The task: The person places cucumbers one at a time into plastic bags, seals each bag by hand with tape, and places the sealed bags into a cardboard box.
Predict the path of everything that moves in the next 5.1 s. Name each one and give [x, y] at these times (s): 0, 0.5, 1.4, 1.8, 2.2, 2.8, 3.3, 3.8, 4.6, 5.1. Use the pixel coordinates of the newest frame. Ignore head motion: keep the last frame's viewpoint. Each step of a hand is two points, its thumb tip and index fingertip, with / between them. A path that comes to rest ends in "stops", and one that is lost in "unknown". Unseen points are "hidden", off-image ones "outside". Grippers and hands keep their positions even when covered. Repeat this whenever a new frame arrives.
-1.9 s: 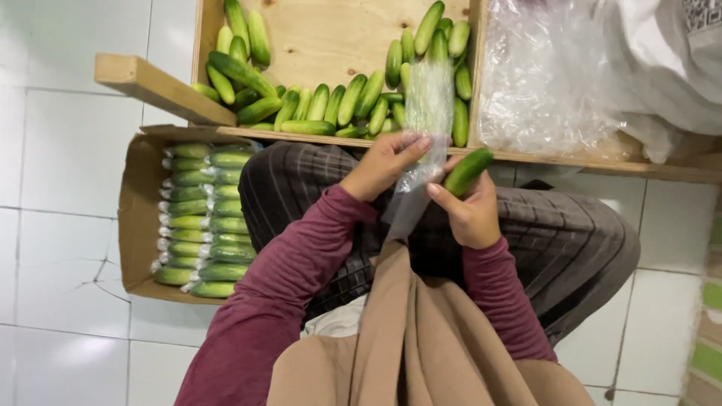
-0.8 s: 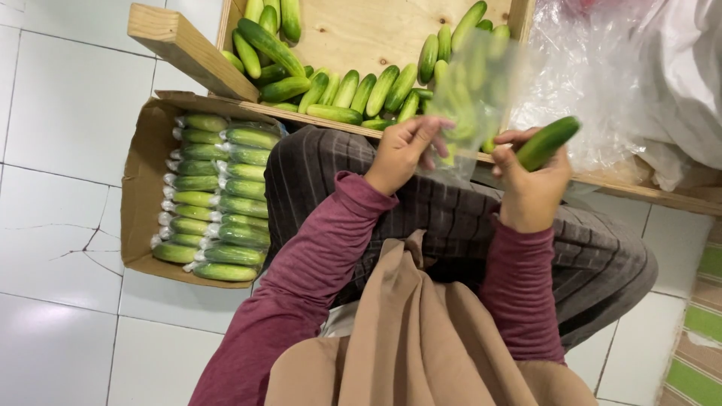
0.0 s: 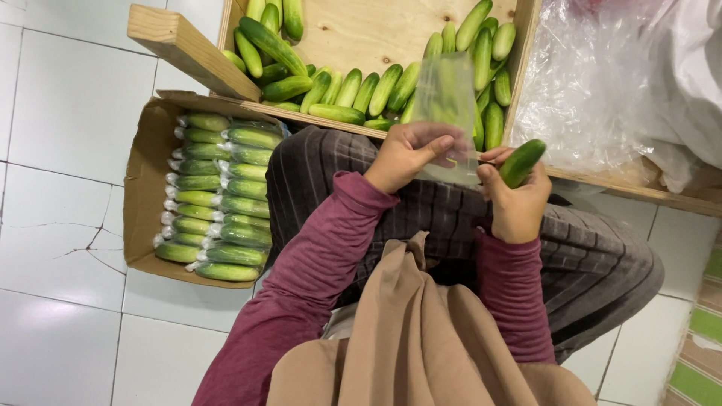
dark green cucumber: [520, 164] [538, 167] [611, 142] [633, 156] [605, 161] [589, 155] [493, 157] [471, 163] [463, 161] [435, 142]
clear plastic bag: [447, 118] [465, 141] [480, 154] [485, 159] [482, 163] [484, 181] [480, 177] [484, 185] [528, 147] [467, 96]
left hand: [455, 138]/[463, 131] [460, 147]/[476, 143] [471, 175]/[475, 169] [472, 175]/[466, 177] [474, 189]/[465, 182] [472, 196]/[467, 187] [472, 204]/[477, 155] [494, 186]/[491, 154] [476, 182]/[478, 159] [456, 156]/[449, 152]
right hand: [479, 160]/[498, 163] [487, 154]/[509, 158] [603, 137]/[603, 123] [642, 166]/[661, 131] [587, 166]/[654, 145] [570, 167]/[639, 135] [485, 163]/[512, 136] [493, 190]/[542, 117] [607, 153]/[589, 133] [448, 170]/[455, 150]

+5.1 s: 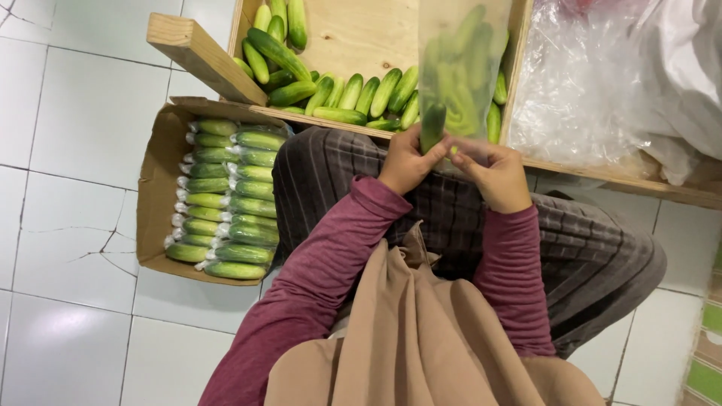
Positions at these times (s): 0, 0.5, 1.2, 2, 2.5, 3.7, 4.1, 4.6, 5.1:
dark green cucumber: [432, 131] [429, 143] [453, 165] [438, 156] [436, 146] [445, 146] [437, 138] [419, 164] [417, 179]
clear plastic bag: [460, 85] [453, 99] [501, 125] [466, 99] [465, 99] [473, 95] [463, 92] [421, 115] [431, 123]
left hand: [452, 143]/[446, 140] [451, 140]/[445, 130] [474, 174]/[473, 157] [459, 152]/[455, 140] [457, 138]/[454, 123] [446, 147]/[455, 117] [450, 140]/[445, 119] [436, 127]/[444, 104] [422, 131]/[444, 107]
right hand: [445, 155]/[452, 137] [446, 170]/[447, 164] [501, 131]/[503, 106] [461, 161]/[461, 144] [453, 156]/[459, 136] [445, 151]/[456, 125] [422, 165]/[436, 135] [421, 180]/[417, 160] [452, 153]/[453, 150]

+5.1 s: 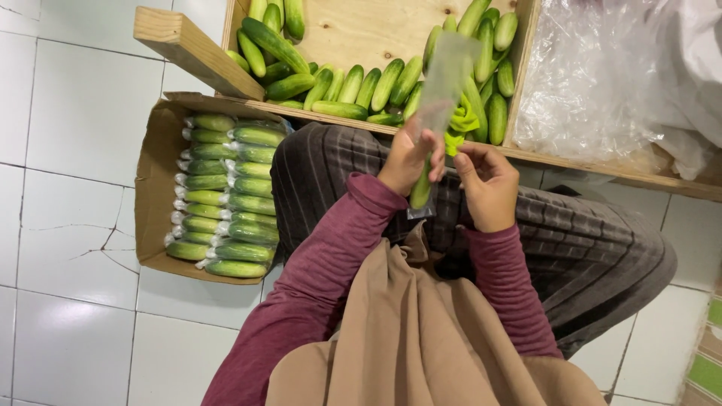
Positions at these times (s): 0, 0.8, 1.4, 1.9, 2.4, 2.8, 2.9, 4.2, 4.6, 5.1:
dark green cucumber: [422, 180] [436, 201] [427, 220] [430, 225] [464, 236] [501, 249] [527, 260] [498, 204] [487, 223] [501, 235]
clear plastic bag: [437, 122] [476, 154] [479, 195] [475, 200] [509, 187] [505, 238] [532, 252] [491, 183] [488, 212] [502, 226]
left hand: [427, 130]/[450, 104] [462, 150]/[490, 172] [493, 198]/[471, 214] [490, 187]/[471, 210] [487, 196]/[488, 191] [514, 218]/[519, 212] [532, 220]/[541, 210] [493, 163]/[488, 163] [491, 170]/[490, 168] [508, 190]/[506, 182]
right hand: [458, 153]/[459, 149] [551, 129]/[549, 110] [531, 159]/[532, 158] [498, 186]/[491, 178] [538, 188]/[536, 188] [578, 207]/[575, 195] [571, 197]/[571, 189] [478, 185]/[477, 189] [491, 188]/[485, 193] [516, 185]/[513, 191]

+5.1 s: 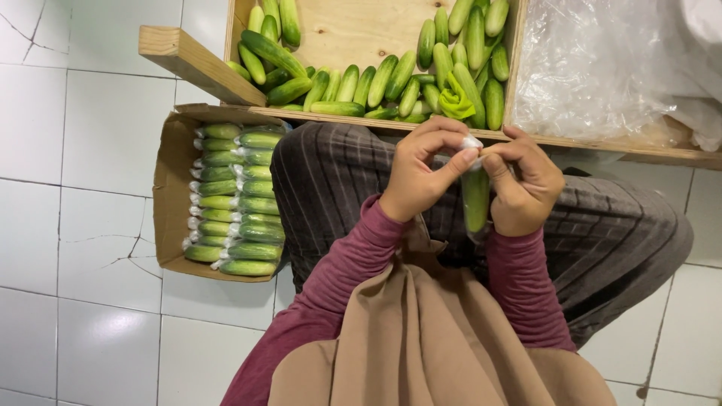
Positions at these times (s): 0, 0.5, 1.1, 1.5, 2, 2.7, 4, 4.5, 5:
dark green cucumber: [475, 197] [475, 208] [462, 195] [446, 191] [452, 194] [437, 202] [268, 174] [188, 226] [192, 241]
clear plastic bag: [475, 188] [475, 199] [463, 186] [448, 184] [454, 187] [442, 197] [262, 171] [184, 228] [188, 242]
left hand: [475, 151]/[474, 145] [488, 163]/[476, 152] [471, 157]/[464, 151] [460, 146]/[459, 141] [455, 144]/[456, 139] [475, 159]/[472, 147] [239, 158]/[232, 147] [184, 239]/[177, 240] [191, 263]/[169, 261]
right hand: [485, 148]/[485, 154] [497, 135]/[492, 152] [480, 148]/[466, 132] [464, 149]/[468, 149] [463, 147]/[464, 142] [482, 148]/[483, 148] [282, 206]/[284, 168] [191, 227]/[194, 214] [204, 243]/[204, 234]

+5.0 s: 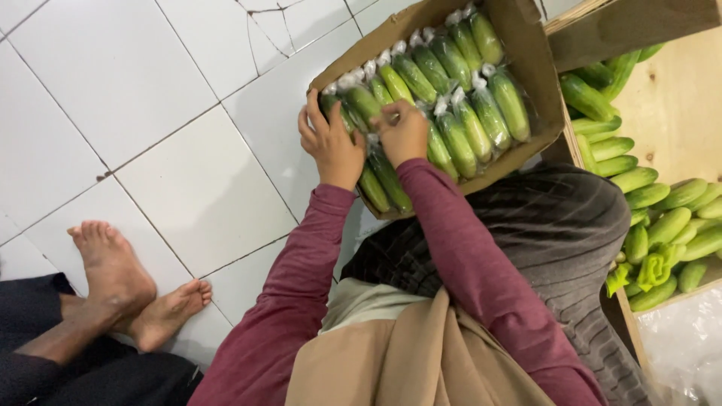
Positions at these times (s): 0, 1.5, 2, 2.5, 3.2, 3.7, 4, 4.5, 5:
dark green cucumber: [363, 105] [397, 136] stops
clear plastic bag: [361, 101] [396, 132] stops
lime green cloth: [648, 268] [648, 268] [647, 263] [619, 254] [638, 276] [703, 355] [636, 300] [658, 292] [673, 295]
pale green cucumber: [637, 220] [637, 220] hidden hidden hidden [659, 278] [644, 269] [608, 283] [624, 296]
left hand: [352, 132]/[340, 107] [550, 186]/[560, 158] [666, 260]/[679, 263] [637, 249]/[663, 257] [666, 256]/[662, 250] [694, 264]/[680, 269] [662, 261]/[660, 261] [658, 277]/[660, 284] [681, 292]/[675, 299]
right hand: [372, 122]/[381, 113] [676, 240]/[700, 228] [637, 285]/[698, 294] [620, 279]/[636, 276] [656, 302]/[665, 305] outside [665, 327]/[708, 315] [713, 315]/outside outside

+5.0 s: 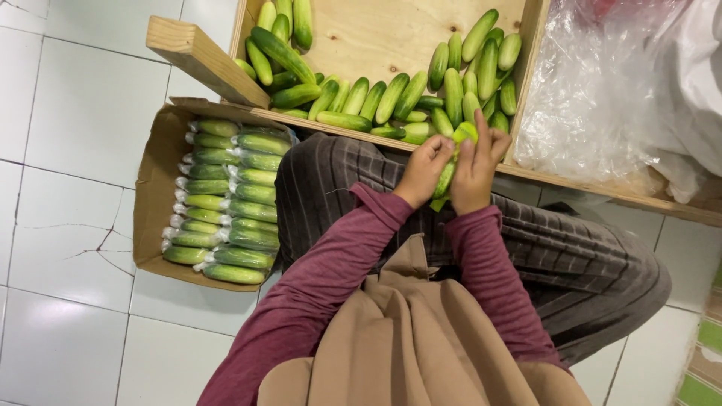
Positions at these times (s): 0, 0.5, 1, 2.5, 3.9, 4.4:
lime green cloth: [460, 144] [444, 160] [457, 144] [449, 147] [464, 163] [457, 147]
pale green cucumber: [444, 176] [441, 145] [444, 167] [437, 171] [453, 148] [447, 156]
left hand: [451, 141]/[458, 147] [427, 123]/[436, 124] [443, 133]/[451, 133] [444, 128]/[443, 137] [474, 144]/[471, 127] [455, 126]/[461, 124]
right hand: [471, 139]/[477, 110] [433, 173]/[440, 153] [463, 137]/[468, 121] [453, 155]/[455, 136] [484, 153]/[480, 131] [470, 143]/[474, 122]

